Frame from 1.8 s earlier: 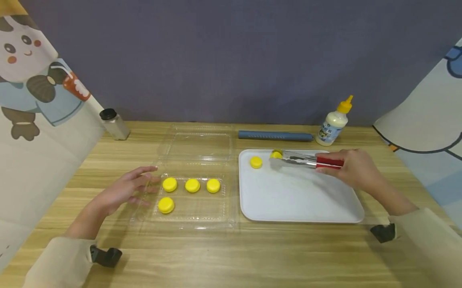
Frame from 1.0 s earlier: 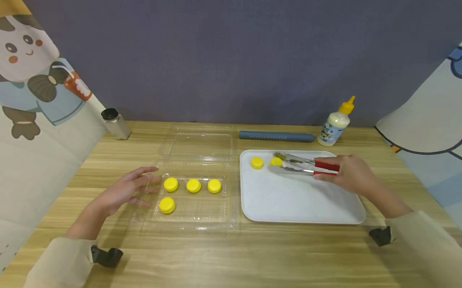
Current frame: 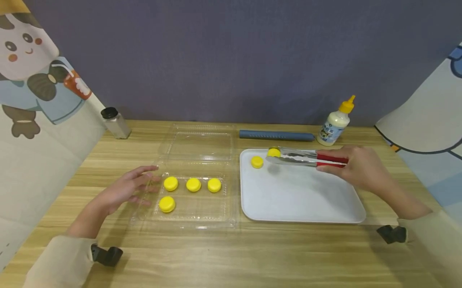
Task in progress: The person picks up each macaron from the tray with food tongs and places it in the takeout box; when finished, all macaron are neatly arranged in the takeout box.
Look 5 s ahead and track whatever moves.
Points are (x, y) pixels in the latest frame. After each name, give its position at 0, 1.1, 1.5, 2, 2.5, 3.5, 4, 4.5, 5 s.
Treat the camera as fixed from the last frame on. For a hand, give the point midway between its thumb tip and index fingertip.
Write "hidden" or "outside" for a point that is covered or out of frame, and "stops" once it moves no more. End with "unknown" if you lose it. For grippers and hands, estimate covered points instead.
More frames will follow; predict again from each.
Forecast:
red-handled metal tongs: (318, 159) (232, 193) (228, 195) (257, 174) (297, 161) (293, 164) (297, 160) (283, 163) (255, 182)
yellow macaron: (274, 154) (191, 199) (191, 206) stops
yellow macaron: (257, 162) (257, 162) (257, 162) (257, 162) (257, 162) (258, 162) (260, 156) (239, 163) (214, 192)
right hand: (323, 163) (234, 196) (228, 199) (259, 177) (300, 163) (296, 166) (299, 163) (285, 167) (256, 186)

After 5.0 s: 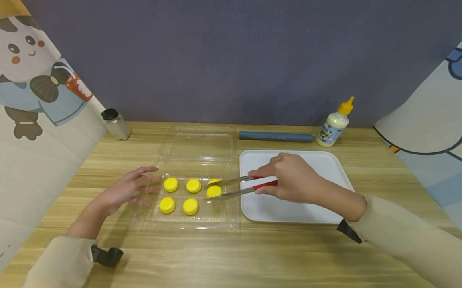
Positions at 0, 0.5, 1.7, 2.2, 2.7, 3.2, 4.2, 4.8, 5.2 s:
red-handled metal tongs: (254, 183) (243, 188) (251, 183) (247, 185) (247, 185) (244, 186) (261, 189) (315, 169) (350, 166)
yellow macaron: (214, 193) (209, 202) (220, 206) stops
right hand: (255, 186) (244, 192) (254, 191) (250, 193) (251, 192) (249, 194) (262, 192) (320, 170) (356, 168)

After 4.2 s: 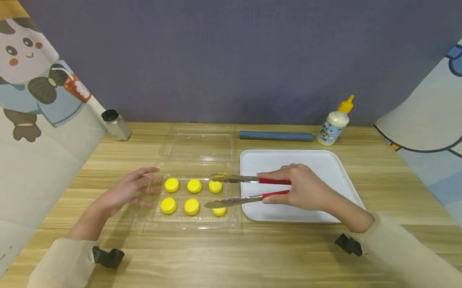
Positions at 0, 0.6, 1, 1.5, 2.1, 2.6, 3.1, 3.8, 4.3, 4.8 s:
red-handled metal tongs: (261, 188) (316, 168) (351, 165) (382, 179) (381, 187) (379, 188) stops
right hand: (263, 191) (320, 169) (357, 167) (388, 180) (388, 189) (388, 183) (342, 154) (251, 150) (236, 144) (240, 133)

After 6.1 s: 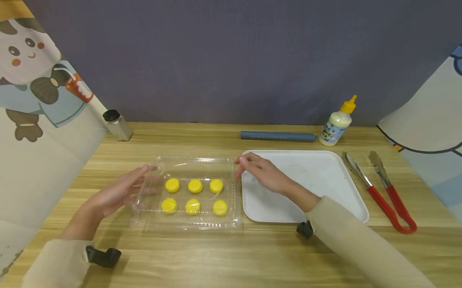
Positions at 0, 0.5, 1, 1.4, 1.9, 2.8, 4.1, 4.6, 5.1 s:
yellow macaron: (193, 207) (193, 207) (193, 207) (194, 204) (197, 191) stops
yellow macaron: (220, 208) (220, 208) (220, 208) (221, 205) (222, 193) stops
clear plastic takeout box: (190, 191) (190, 192) (190, 193) (191, 190) (195, 178) stops
left hand: (151, 168) (152, 172) (152, 172) (151, 176) (156, 164) (146, 207) (145, 211) (145, 211) (148, 208)
right hand: (241, 169) (235, 180) (233, 190) (233, 189) (235, 178) (235, 177) (236, 211) (236, 216) (239, 214)

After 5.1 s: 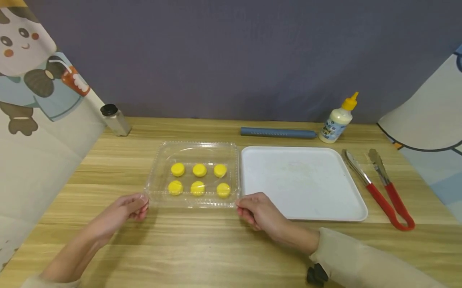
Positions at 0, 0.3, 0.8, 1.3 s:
left hand: (147, 206) (146, 208) (146, 209) (138, 191)
right hand: (240, 212) (240, 209) (239, 212) (257, 201)

